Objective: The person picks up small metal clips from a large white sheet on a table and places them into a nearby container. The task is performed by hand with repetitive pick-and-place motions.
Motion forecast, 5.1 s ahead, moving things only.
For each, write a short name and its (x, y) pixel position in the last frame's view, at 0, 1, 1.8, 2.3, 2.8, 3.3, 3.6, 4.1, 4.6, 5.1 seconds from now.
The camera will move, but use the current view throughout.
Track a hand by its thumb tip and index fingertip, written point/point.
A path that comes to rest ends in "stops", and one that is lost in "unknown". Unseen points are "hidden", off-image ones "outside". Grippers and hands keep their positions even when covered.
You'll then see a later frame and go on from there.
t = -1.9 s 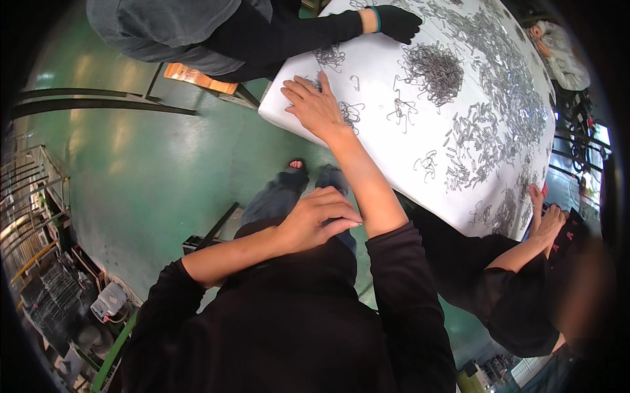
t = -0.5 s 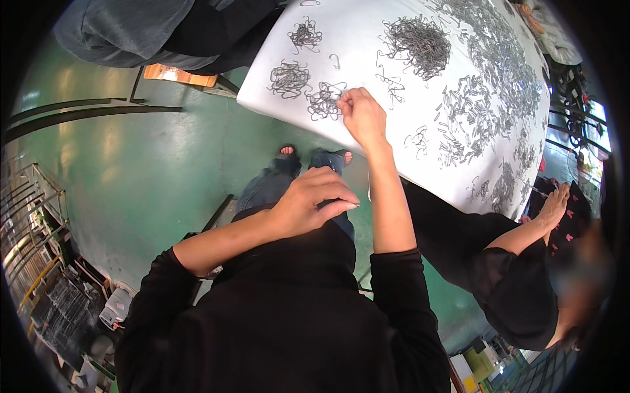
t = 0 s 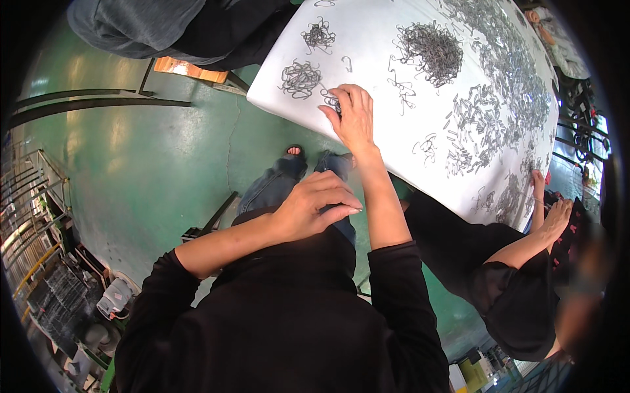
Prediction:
chain of metal hooks and clips: hidden hidden hidden hidden hidden (396, 223) (419, 236) (428, 234) (424, 214) (402, 201)
bent wire hook: hidden hidden (398, 88) (394, 92) (416, 138) (416, 232) (431, 242) hidden hidden hidden
small metal clip: hidden hidden hidden hidden hidden hidden hidden hidden (438, 197) (413, 207)
left hand: (350, 212)/(355, 206) (355, 211)/(359, 203) (369, 205)/(374, 199) (371, 208)/(378, 205) (375, 211)/(382, 208) (401, 230)/(410, 229) (413, 231)/(430, 228) (442, 147)/(442, 143) (436, 196)/(435, 193) (413, 209)/(417, 205)
right hand: (325, 107)/(332, 95) (393, 85)/(394, 81) (401, 83)/(396, 88) (398, 85)/(397, 84) (414, 142)/(415, 141) (415, 237)/(415, 236) (424, 244)/(427, 247) (426, 243)/(430, 245) (422, 220)/(424, 222) (406, 208)/(410, 209)

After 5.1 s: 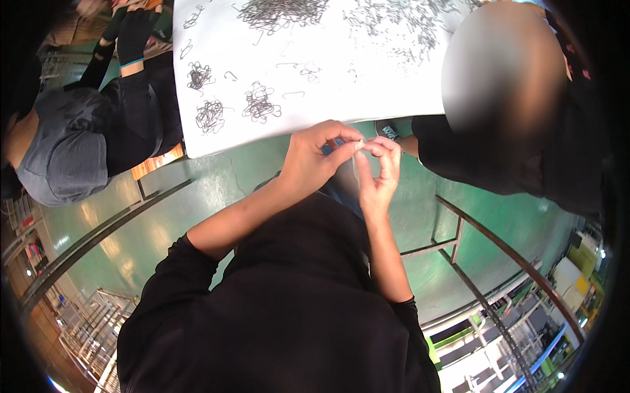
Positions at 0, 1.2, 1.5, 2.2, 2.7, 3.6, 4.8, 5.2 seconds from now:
chain of metal hooks and clips: (345, 144) (351, 146) (370, 145) (382, 140) (356, 140) (323, 148) (375, 143) (392, 141)
left hand: (356, 145)/(359, 138) (350, 150)/(354, 140) (367, 147)/(371, 130) (367, 57)/(363, 54) (361, 119)/(359, 117) (335, 153)/(334, 146) (372, 146)/(375, 135) (375, 57)/(372, 52)
right hand: (360, 147)/(364, 145) (372, 146)/(372, 141) (381, 148)/(385, 146) (385, 148)/(389, 146) (359, 145)/(364, 144) (310, 64)/(311, 62) (388, 144)/(394, 142) (396, 149)/(401, 148)

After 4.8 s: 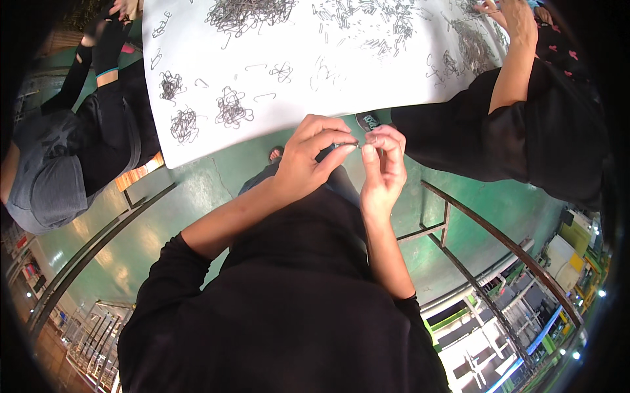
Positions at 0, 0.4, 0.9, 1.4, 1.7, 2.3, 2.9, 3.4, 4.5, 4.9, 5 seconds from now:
chain of metal hooks and clips: (348, 144) (366, 140) (352, 135) (317, 138) (290, 157) (303, 154) (359, 144) (370, 131) (314, 144) (298, 151) (298, 152)
bent wire hook: hidden hidden hidden hidden (282, 75) (325, 92) (383, 136) hidden hidden hidden hidden
small metal clip: hidden hidden (356, 89) (331, 133) hidden hidden hidden hidden hidden hidden hidden
left hand: (346, 146)/(348, 136) (348, 50)/(346, 45) (352, 95)/(352, 91) (323, 139)/(326, 132) (308, 155)/(309, 148) (315, 153)/(320, 147) (360, 150)/(371, 136) (356, 63)/(354, 57) (326, 147)/(329, 140) (314, 148)/(314, 141) (314, 147)/(315, 140)
right hand: (362, 145)/(368, 143) (371, 148)/(376, 146) (356, 141)/(361, 139) (325, 147)/(330, 144) (289, 74)/(291, 72) (323, 94)/(325, 91) (376, 144)/(380, 141) (379, 143)/(386, 141) (331, 106)/(331, 105) (284, 66)/(287, 65) (291, 62)/(292, 63)

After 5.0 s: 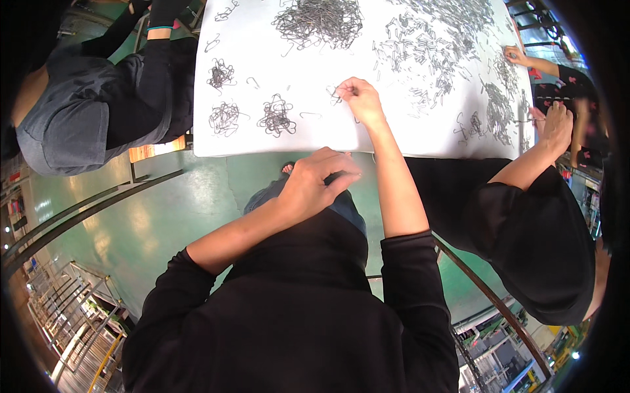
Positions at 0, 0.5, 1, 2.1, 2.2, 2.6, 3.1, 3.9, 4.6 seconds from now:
chain of metal hooks and clips: (337, 176) (358, 178) (399, 185) (373, 173) (367, 170) (344, 180) (340, 175) (374, 185) (398, 179)
bent wire hook: (336, 91) (384, 175) (416, 190) hidden hidden hidden hidden hidden hidden
bent wire hook: hidden hidden hidden hidden hidden (334, 96) (347, 88) (396, 184) hidden
left hand: (352, 175)/(355, 170) (359, 181)/(368, 175) (391, 165)/(400, 152) (380, 174)/(382, 170) (375, 176)/(380, 172) (361, 186)/(364, 180) (355, 179)/(359, 172) (375, 191)/(381, 184) (408, 116)/(408, 109)
right hand: (340, 89)/(341, 90) (387, 180)/(386, 175) (406, 191)/(412, 190) (373, 182)/(377, 180) (370, 183)/(373, 181) (349, 105)/(346, 101) (351, 92)/(350, 88) (392, 192)/(395, 189) (399, 194)/(404, 193)

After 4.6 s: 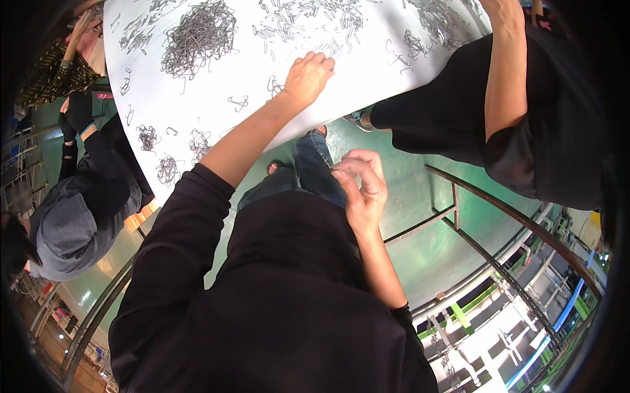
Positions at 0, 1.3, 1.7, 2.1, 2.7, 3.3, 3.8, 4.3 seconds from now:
chain of metal hooks and clips: (323, 155) (266, 193) (268, 186) (265, 188) (266, 185) (285, 174) (325, 159) (334, 155)
bent wire hook: hidden (246, 103) (240, 93) (247, 86) (277, 105) (311, 162) (348, 166) hidden
left hand: (331, 74)/(328, 67) (282, 193)/(284, 187) (282, 185)/(284, 178) (281, 189)/(281, 182) (279, 186)/(281, 179) (296, 174)/(299, 166) (316, 120)/(321, 112) (334, 62)/(332, 58)
right hand: (332, 170)/(336, 167) (255, 106)/(254, 102) (249, 93)/(248, 93) (246, 84)/(248, 82) (270, 95)/(272, 93) (313, 166)/(315, 165) (342, 169)/(348, 168) (351, 170)/(358, 168)

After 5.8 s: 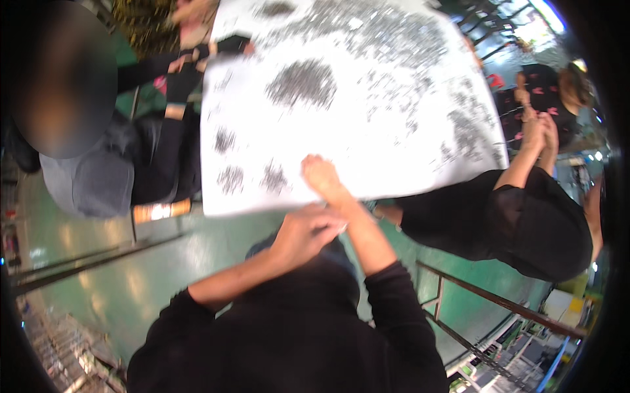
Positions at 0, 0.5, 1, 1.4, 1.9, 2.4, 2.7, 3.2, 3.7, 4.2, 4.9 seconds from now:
chain of metal hooks and clips: (376, 240) (404, 259) (430, 278) (453, 339) outside outside outside outside outside stops
bent wire hook: (347, 198) (411, 241) (465, 303) (470, 354) hidden hidden hidden hidden hidden hidden hidden
left hand: (336, 228)/(342, 222) (376, 247)/(383, 240) (438, 291)/(449, 288) (451, 343)/(462, 342) (450, 374)/(462, 374) (451, 359)/(461, 360) (448, 358)/(458, 358) (447, 355)/(456, 355) (436, 315)/(443, 313) (433, 311)/(439, 309) (423, 308)/(429, 307)
right hand: (309, 168)/(310, 169) (409, 239)/(409, 237) (454, 301)/(454, 300) (460, 349)/(460, 348) outside unknown

